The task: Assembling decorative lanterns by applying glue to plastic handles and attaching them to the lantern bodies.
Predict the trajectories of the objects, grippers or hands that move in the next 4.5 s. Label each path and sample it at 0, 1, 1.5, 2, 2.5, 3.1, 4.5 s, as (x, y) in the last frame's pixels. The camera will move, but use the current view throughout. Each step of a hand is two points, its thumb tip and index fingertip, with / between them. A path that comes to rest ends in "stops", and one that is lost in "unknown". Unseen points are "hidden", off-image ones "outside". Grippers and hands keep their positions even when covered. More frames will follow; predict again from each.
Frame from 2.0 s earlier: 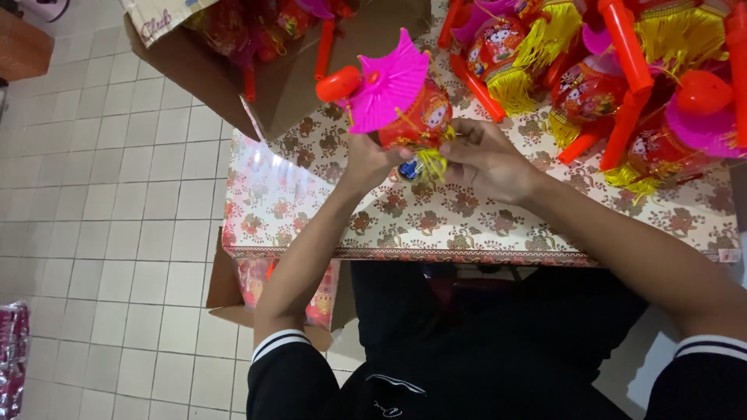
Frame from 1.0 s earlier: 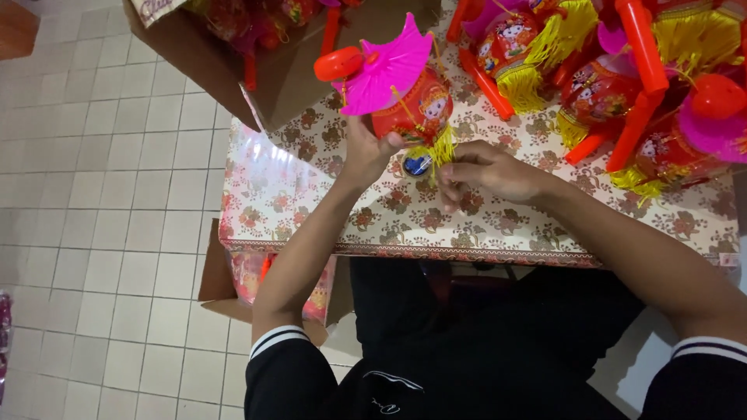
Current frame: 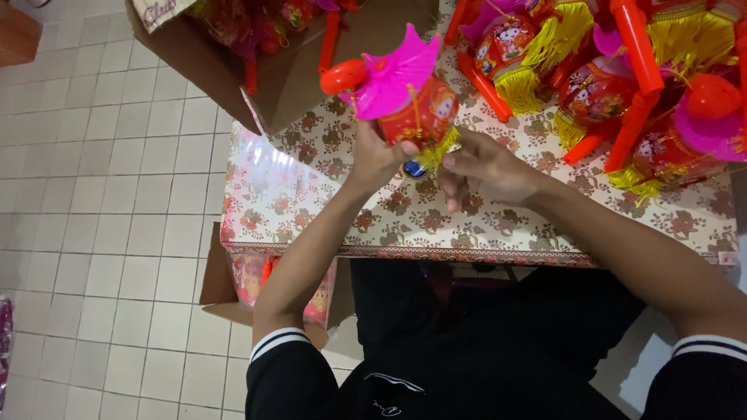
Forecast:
red lantern with pink roof and yellow fringe: (411, 99) (394, 94) (417, 97) (433, 100) (414, 91) (434, 96) (437, 98)
left hand: (430, 146)/(408, 83) (391, 146)/(385, 75) (411, 143)/(400, 74) (444, 149)/(412, 81) (425, 133)/(381, 68) (443, 148)/(412, 85) (438, 150)/(404, 92)
right hand: (445, 159)/(423, 150) (439, 175)/(442, 198) (453, 134)/(466, 91) (474, 120)/(474, 94) (460, 117)/(459, 129) (495, 122)/(503, 85) (450, 140)/(463, 135)

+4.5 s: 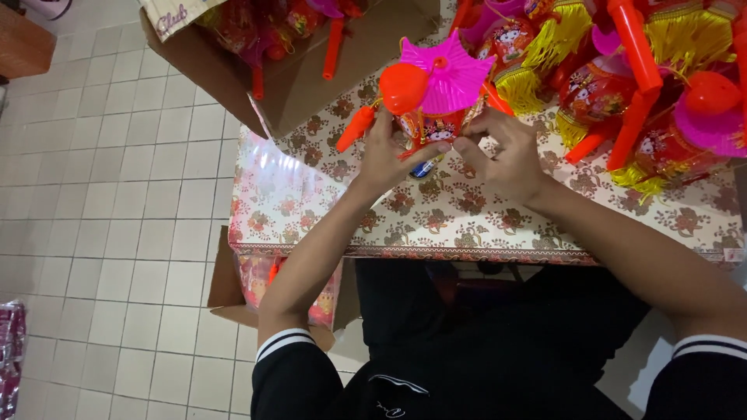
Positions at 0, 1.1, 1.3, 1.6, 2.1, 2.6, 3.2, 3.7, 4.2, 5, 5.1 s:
red lantern with pink roof and yellow fringe: (439, 100) (425, 90) (418, 79) (445, 94) (417, 83) (401, 77) (393, 75) (427, 95) (418, 89) (382, 129) (388, 136)
left hand: (441, 151)/(407, 95) (397, 121)/(392, 77) (404, 114)/(385, 68) (441, 140)/(416, 101) (416, 126)/(389, 75) (394, 126)/(363, 70) (389, 129)/(360, 71) (428, 149)/(390, 99) (406, 135)/(385, 71) (373, 126)/(378, 83) (371, 125)/(378, 85)
right hand: (453, 140)/(465, 135) (457, 132)/(460, 144) (462, 126)/(466, 127) (454, 136)/(479, 129) (453, 130)/(461, 98) (456, 136)/(452, 129) (442, 165)/(443, 171) (442, 159)/(442, 177) (447, 148)/(443, 111) (431, 158)/(466, 80) (436, 163)/(470, 79)

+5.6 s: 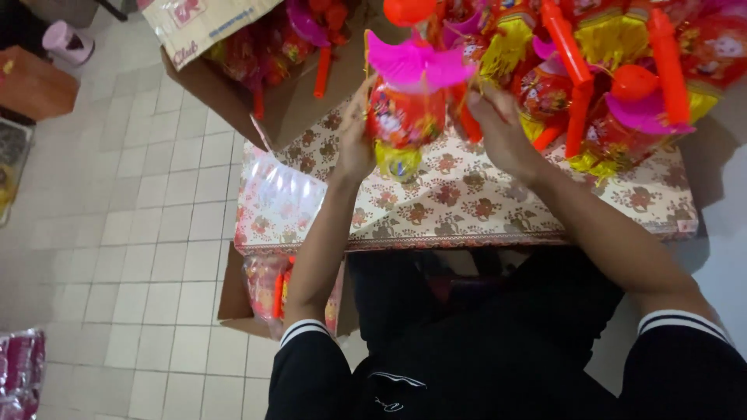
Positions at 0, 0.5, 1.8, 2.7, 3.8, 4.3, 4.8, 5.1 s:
red lantern with pink roof and yellow fringe: (409, 99) (530, 23) (598, 15) stops
red lantern with pink roof and yellow fringe: hidden hidden hidden (260, 62) (350, 62) (333, 73) (286, 89) (282, 104)
orange-red plastic lantern handle: hidden hidden hidden (340, 94) (367, 134) (368, 134) outside (425, 84)
left hand: (376, 103)/(388, 75) (494, 24)/outside (409, 54)/(406, 41) (347, 105)/(350, 106) (329, 94)/(329, 78) (352, 107)/(327, 73) (340, 106)/(249, 67) (329, 122)/(269, 54)
right hand: (473, 92)/(453, 89) (590, 59)/(602, 26) (430, 79)/(433, 69) (331, 107)/(319, 75) (338, 111)/(321, 80) (342, 136)/(330, 102) (384, 3)/outside (379, 70)/(374, 66)

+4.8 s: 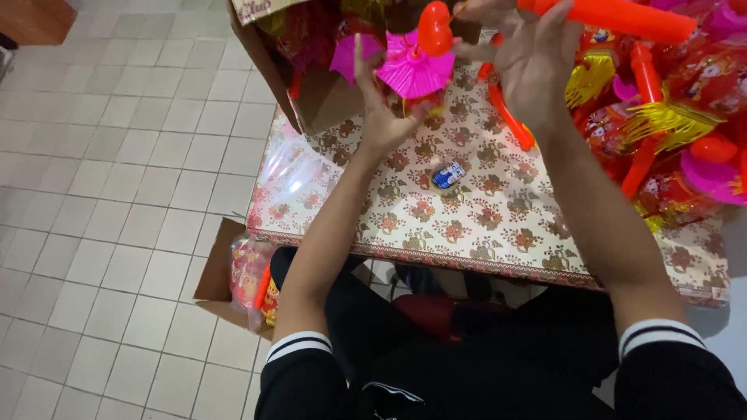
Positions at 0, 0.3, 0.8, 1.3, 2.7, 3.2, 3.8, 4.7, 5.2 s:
red lantern with pink roof and yellow fringe: (413, 75) (398, 91) (393, 106) (385, 112) stops
orange-red plastic lantern handle: (613, 16) (551, 107) (509, 137) (482, 134) (475, 133) (470, 132) (470, 137) (490, 124) (455, 109)
left hand: (433, 104)/(355, 41) (419, 119)/(379, 33) (400, 138)/(392, 62) (482, 156)/(487, 115) (463, 133)/(467, 126) (459, 128)/(456, 133) (465, 136)/(452, 138) (462, 140)/(465, 129) (466, 125)/(466, 99)
right hand: (562, 12)/outside (504, 79)/(501, 74) (498, 122)/(484, 89) (481, 151)/(483, 125) (480, 141)/(484, 122) (471, 139)/(474, 125) (475, 143)/(475, 131) (481, 128)/(489, 113) (475, 140)/(484, 115)

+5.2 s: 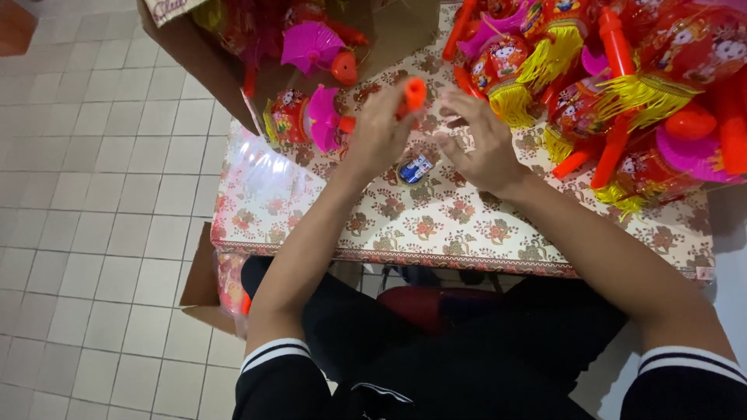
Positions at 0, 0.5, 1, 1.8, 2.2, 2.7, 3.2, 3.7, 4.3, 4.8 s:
orange-red plastic lantern handle: (411, 98) (408, 100) (421, 111) (426, 118) (428, 126) (448, 123) (461, 104) (442, 121) (431, 120) (440, 130)
blue and white battery: (413, 167) (413, 167) (460, 111) hidden hidden hidden hidden hidden hidden hidden
blue and white battery: (418, 173) (418, 173) (458, 128) (450, 131) (453, 130) hidden hidden hidden hidden hidden
left hand: (424, 114)/(421, 86) (411, 108)/(414, 92) (420, 116)/(430, 101) (430, 125)/(440, 107) (436, 131)/(442, 115) (444, 142)/(440, 101) (426, 130)/(421, 109) (437, 134)/(439, 115) (433, 129)/(435, 112) (435, 139)/(437, 119)
right hand: (431, 132)/(438, 103) (418, 172)/(420, 161) (474, 118)/(475, 105) (442, 137)/(457, 121) (448, 137)/(460, 136) (445, 126)/(452, 104) (456, 111)/(455, 93) (438, 132)/(443, 112) (441, 131)/(439, 117) (447, 135)/(449, 123)

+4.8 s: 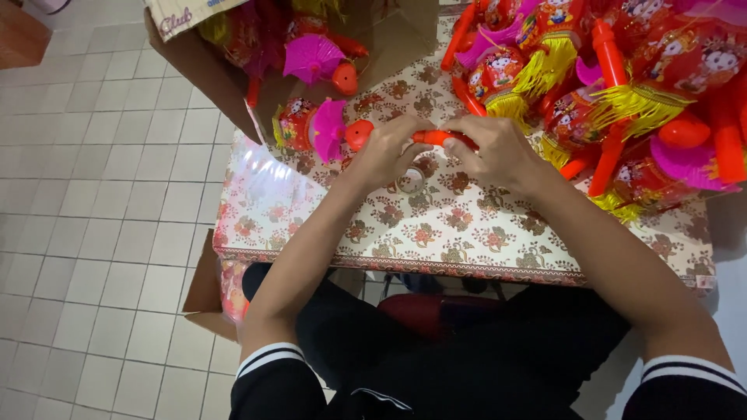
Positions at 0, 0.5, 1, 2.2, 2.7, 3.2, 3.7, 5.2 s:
left hand: (432, 147)/(434, 127) (431, 144)/(431, 124) (434, 150)/(439, 136) (427, 140)/(429, 126) (428, 137)/(432, 121) (430, 142)/(433, 127) (429, 142)/(431, 128) (431, 129)/(433, 107)
right hand: (444, 142)/(446, 131) (440, 141)/(443, 133) (445, 141)/(447, 134) (450, 130)/(449, 130) (451, 126)/(465, 141) (454, 129)/(466, 155) (449, 138)/(462, 152) (450, 127)/(439, 134)

